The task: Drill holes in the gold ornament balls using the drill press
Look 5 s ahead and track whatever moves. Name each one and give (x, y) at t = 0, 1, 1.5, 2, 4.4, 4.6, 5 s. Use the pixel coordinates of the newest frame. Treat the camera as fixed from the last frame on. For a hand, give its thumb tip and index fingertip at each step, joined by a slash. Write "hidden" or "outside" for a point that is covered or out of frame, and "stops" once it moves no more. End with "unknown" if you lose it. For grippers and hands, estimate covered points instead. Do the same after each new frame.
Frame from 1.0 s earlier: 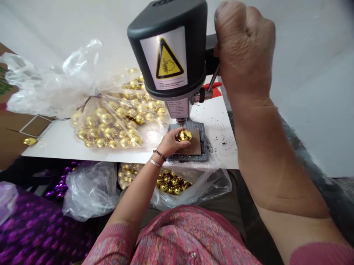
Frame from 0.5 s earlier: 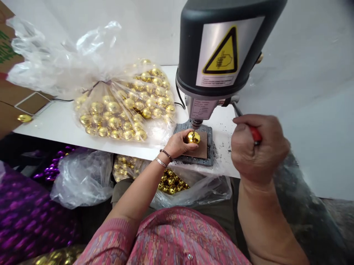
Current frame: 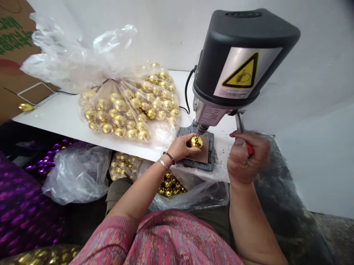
drill press lever with red grip: (245, 138) (258, 109) (259, 112) (261, 114) hidden hidden hidden
gold ornament ball: (196, 143) (168, 201) hidden hidden hidden hidden hidden
left hand: (199, 150)/(199, 138) (157, 131)/(154, 123) unknown
right hand: (237, 141)/(233, 136) (277, 94)/(258, 103) (273, 101)/(255, 111) (274, 103)/(255, 111) unknown

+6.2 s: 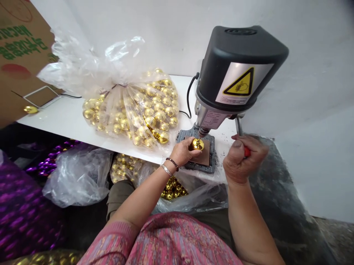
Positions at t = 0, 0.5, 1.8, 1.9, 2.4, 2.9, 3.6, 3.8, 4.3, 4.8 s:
drill press lever with red grip: (242, 141) (259, 111) hidden hidden (260, 93) (259, 93) (251, 139) (249, 139) (238, 139) hidden
gold ornament ball: hidden hidden (181, 151) (185, 149) (191, 143) (196, 144) (197, 144) (198, 145) (197, 145) (191, 161)
left hand: (200, 151)/(198, 142) (199, 155)/(196, 144) (181, 158)/(180, 143) (187, 155)/(186, 144) (196, 147)/(189, 141) (199, 151)/(196, 138) (199, 151)/(197, 138) (198, 151)/(197, 138) (199, 152)/(197, 138) (193, 169)/(193, 153)
right hand: (235, 143)/(237, 141) (279, 88)/(269, 108) unknown

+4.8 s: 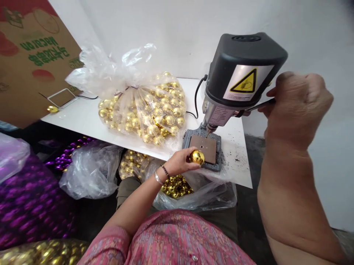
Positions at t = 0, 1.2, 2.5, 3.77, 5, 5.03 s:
drill press lever with red grip: hidden hidden (263, 92) (256, 134) (262, 112) (262, 111)
gold ornament ball: hidden (177, 150) (192, 142) (202, 145) (187, 169) (183, 173)
left hand: (199, 166)/(199, 151) (182, 152)/(180, 142) (202, 145)/(199, 138) (206, 150)/(205, 139) (187, 174)/(190, 158) (185, 172)/(188, 156)

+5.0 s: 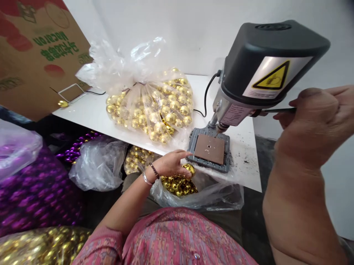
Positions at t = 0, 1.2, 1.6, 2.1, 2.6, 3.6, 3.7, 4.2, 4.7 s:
drill press lever with red grip: (285, 110) (303, 111) (304, 112) (306, 107) (310, 96) (293, 98) (291, 99) (300, 119) (274, 136)
gold ornament ball: (188, 171) (180, 193) stops
gold ornament ball: hidden (180, 140) (189, 143) (204, 141) (209, 141) (212, 142) stops
left hand: (191, 171)/(194, 155) (179, 145)/(184, 136) (191, 143)/(188, 137) (208, 147)/(203, 136) (214, 149)/(210, 135) (215, 148)/(213, 135) stops
right hand: (306, 95)/(305, 108) (304, 95)/(297, 108) (306, 94)/(298, 108) (307, 94)/(301, 109) (310, 73)/(320, 96) (324, 62)/(316, 84) (322, 63)/(315, 84) (288, 112)/(295, 119) (266, 137)/(266, 135)

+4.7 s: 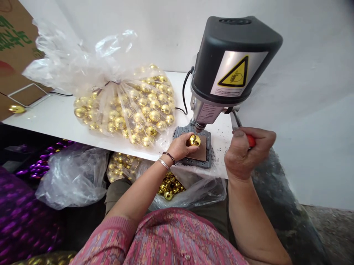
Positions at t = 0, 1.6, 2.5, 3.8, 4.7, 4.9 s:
drill press lever with red grip: (244, 132) (252, 106) hidden (251, 88) (246, 132) (242, 134)
gold ornament ball: hidden hidden (175, 149) (193, 141) stops
left hand: (197, 147)/(196, 136) (155, 132)/(152, 131) (171, 142)/(178, 148) (196, 148)/(193, 135) stops
right hand: (239, 134)/(239, 132) (269, 91)/(265, 102) unknown

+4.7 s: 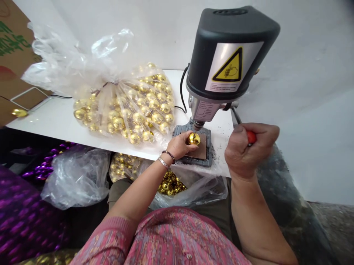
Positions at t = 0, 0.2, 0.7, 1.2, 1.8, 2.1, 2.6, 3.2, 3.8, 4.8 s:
drill press lever with red grip: (244, 130) (241, 132) (243, 129) (251, 118) (262, 101) (248, 104) (252, 89) (249, 85) (250, 86) (241, 132)
gold ornament ball: (194, 139) (194, 141) (194, 141) (172, 185) hidden hidden hidden hidden hidden hidden
gold ornament ball: hidden hidden hidden hidden hidden (162, 140) (182, 140) (187, 139) (192, 139) (194, 140)
left hand: (196, 147)/(194, 133) (196, 147)/(194, 133) (197, 147)/(195, 134) (173, 168)/(174, 153) (161, 133)/(165, 126) (163, 142)/(160, 131) (188, 144)/(185, 137) (191, 144)/(188, 134) (195, 147)/(194, 134) (196, 148)/(195, 134)

